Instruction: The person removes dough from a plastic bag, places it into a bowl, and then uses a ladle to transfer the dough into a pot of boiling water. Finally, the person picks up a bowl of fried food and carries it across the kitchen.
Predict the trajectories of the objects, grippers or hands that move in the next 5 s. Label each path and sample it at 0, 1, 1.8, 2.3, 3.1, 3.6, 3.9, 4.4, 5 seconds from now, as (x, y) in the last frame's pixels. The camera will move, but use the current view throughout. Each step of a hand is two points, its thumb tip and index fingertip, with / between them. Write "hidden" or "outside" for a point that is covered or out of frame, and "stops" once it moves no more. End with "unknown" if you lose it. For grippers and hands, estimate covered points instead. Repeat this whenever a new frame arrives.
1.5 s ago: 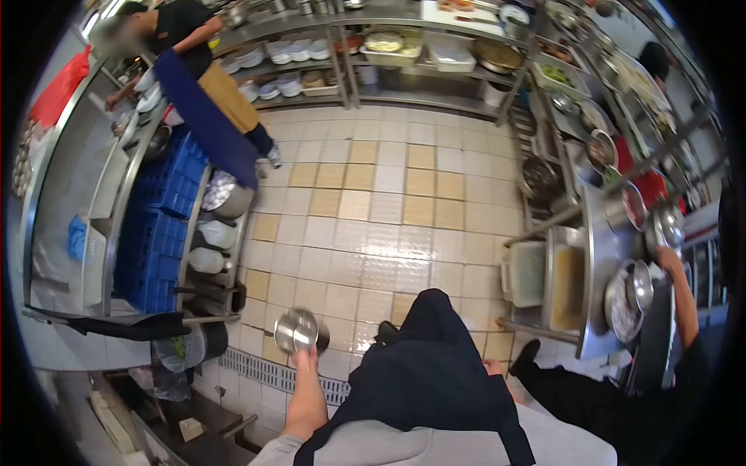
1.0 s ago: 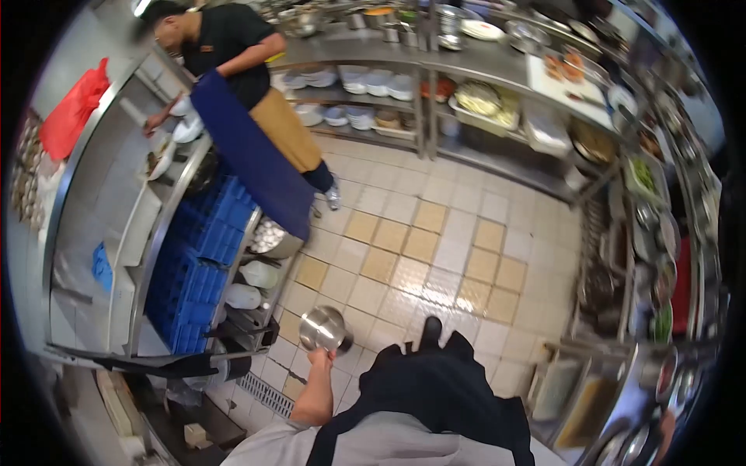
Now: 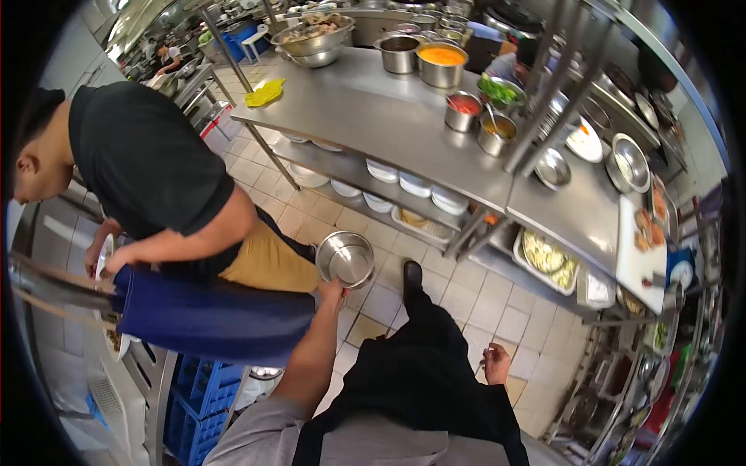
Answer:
small steel bowl: (345, 259) (266, 174) (210, 147) (183, 140) (186, 75) (183, 60) (181, 58) (181, 53) (178, 50)
left hand: (338, 279)/(338, 277) (280, 201)/(279, 203) (223, 175)/(224, 177) (194, 166)/(193, 170) (188, 96)/(189, 95) (181, 76)/(183, 75) (182, 75)/(184, 75) stops
right hand: (486, 351)/(489, 345) (373, 105)/(375, 106) (286, 79)/(288, 81) (212, 103)/(214, 103) (226, 71)/(229, 72) (210, 48)/(211, 49) (208, 49)/(210, 49) (188, 61)/(186, 60) (176, 58)/(177, 59)

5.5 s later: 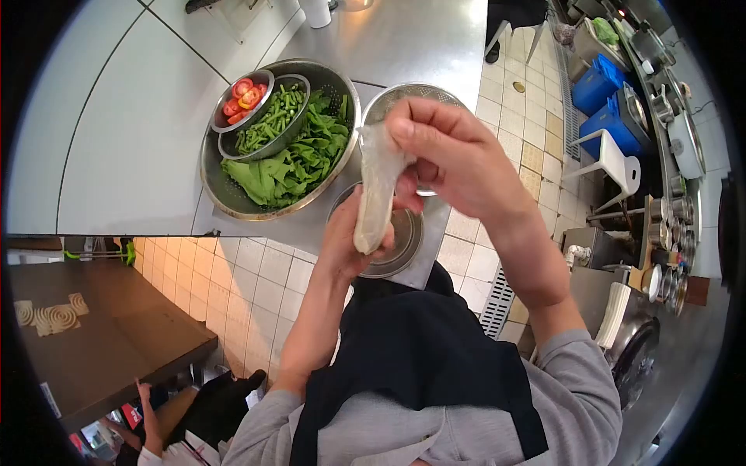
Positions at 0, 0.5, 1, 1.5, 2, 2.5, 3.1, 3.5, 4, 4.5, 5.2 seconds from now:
plastic bag of dough: (377, 192) (346, 222) (361, 242) (377, 241) (376, 249) (370, 231) (378, 243) (375, 222) (376, 215) (393, 231) (383, 240)
left hand: (356, 189)/(391, 184) (322, 214)/(334, 214) (348, 215)/(357, 226) (365, 199)/(363, 208) (370, 226)/(373, 227) (343, 203)/(365, 204) (336, 209)/(355, 202) (339, 220)/(359, 213) (363, 235)/(375, 229) (344, 220)/(343, 207) (379, 251)/(380, 238)
right hand: (401, 120)/(392, 148) (381, 224)/(385, 177) (377, 240)/(373, 214) (387, 218)/(390, 222) (380, 213)/(392, 227) (384, 229)/(389, 205) (392, 207)/(384, 214) (414, 190)/(395, 191) (397, 217)/(398, 192) (424, 209)/(416, 212) (383, 218)/(395, 235)

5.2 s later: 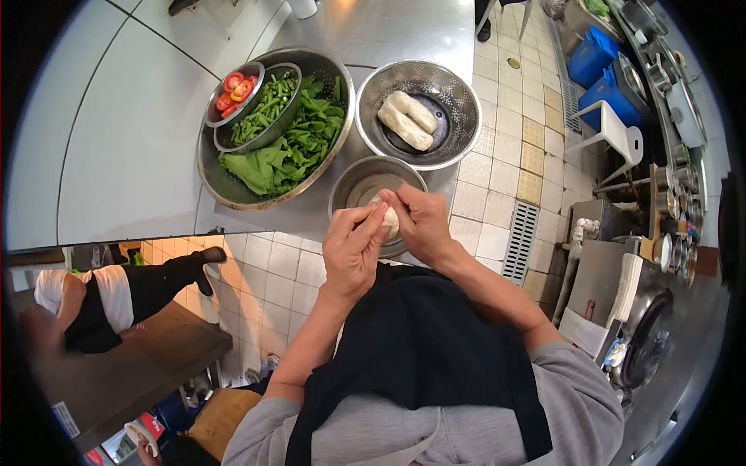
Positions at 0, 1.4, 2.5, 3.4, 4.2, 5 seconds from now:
plastic bag of dough: (388, 218) (384, 198) (387, 198) (389, 176) (416, 195) (391, 215)
left hand: (383, 226)/(384, 212) (391, 201)/(389, 197) (391, 211)/(357, 162) (388, 201)/(390, 187) (402, 210)/(404, 186) (398, 215)/(396, 191)
right hand: (385, 192)/(400, 209) (375, 208)/(370, 188) (372, 197)/(369, 161) (381, 155)/(358, 176) (437, 156)/(415, 196) (421, 149)/(405, 191)

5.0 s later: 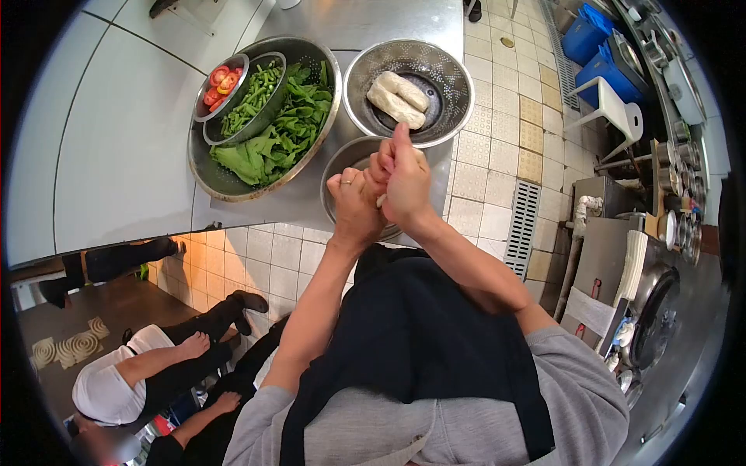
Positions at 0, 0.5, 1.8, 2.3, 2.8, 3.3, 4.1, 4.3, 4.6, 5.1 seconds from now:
plastic bag of dough: (384, 196) (380, 182) (388, 171) (349, 186) (421, 82) (423, 76) stops
plastic bag of dough: (395, 106) (395, 106) (395, 106) (395, 106) (395, 106) (384, 94) (371, 169) (377, 184) (383, 196) (383, 198)
left hand: (392, 196)/(388, 170) (385, 183)/(387, 166) (376, 196)/(378, 183) (349, 188)/(348, 178) (369, 183)/(347, 155) (351, 203)/(344, 187) (327, 150)/(340, 133) (329, 154)/(345, 140) (334, 164)/(352, 161) (356, 167)/(365, 164)
right hand: (408, 124)/(394, 168) (411, 96)/(400, 146) (486, 36)/(435, 112) (366, 175)/(357, 148) (419, 87)/(418, 72) (386, 86)/(391, 87) (420, 129)/(425, 133) (435, 143)/(428, 150) (442, 162)/(439, 169) (402, 181)/(398, 188)

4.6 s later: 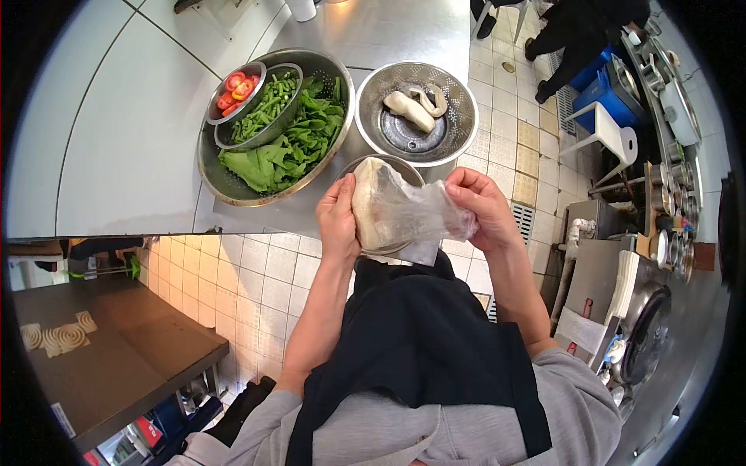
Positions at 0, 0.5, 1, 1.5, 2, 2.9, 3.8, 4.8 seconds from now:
plastic bag of dough: (394, 207) (395, 209) (373, 198) (376, 209) (366, 207) (370, 206) (387, 170) (433, 89)
left hand: (347, 176)/(364, 174) (368, 180)/(375, 178) (353, 211)/(367, 212) (346, 203)/(355, 201) (354, 204)/(345, 207) (354, 192)/(361, 189) (365, 158)/(375, 163) (364, 206)/(351, 192)
right hand: (450, 178)/(447, 185) (415, 194)/(411, 200) (371, 222)/(368, 209) (384, 194)/(386, 196) (381, 200)/(385, 196) (375, 184)/(365, 185) (391, 166)/(387, 168) (441, 94)/(440, 78)

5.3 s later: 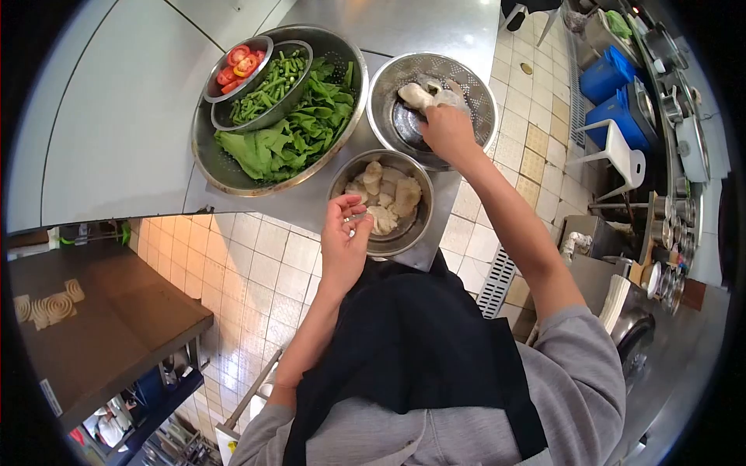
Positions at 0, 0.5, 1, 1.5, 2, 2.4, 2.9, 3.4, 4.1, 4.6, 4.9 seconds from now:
plastic bag of dough: (417, 99) (425, 102) (408, 135) (407, 200) (383, 202) (370, 211) (367, 217) (375, 221) (381, 211) (384, 210) (386, 207)
left hand: (370, 217)/(360, 198) (376, 206)/(369, 187) (396, 136)/(402, 122) (378, 190)/(391, 173) (364, 201)/(382, 210) (354, 206)/(369, 208) (375, 209)/(368, 210) (361, 214)/(367, 210) (360, 216)/(366, 210) (371, 193)/(375, 208) (380, 193)/(377, 209)
right hand: (431, 117)/(432, 117) (442, 101)/(440, 104) (437, 151)/(424, 153) (470, 163)/(449, 147) (384, 215)/(385, 228) (396, 226)/(404, 223) (378, 239)/(385, 230) (385, 216)/(388, 220) (410, 188)/(406, 192) (391, 202)/(399, 161) (388, 198)/(382, 178)

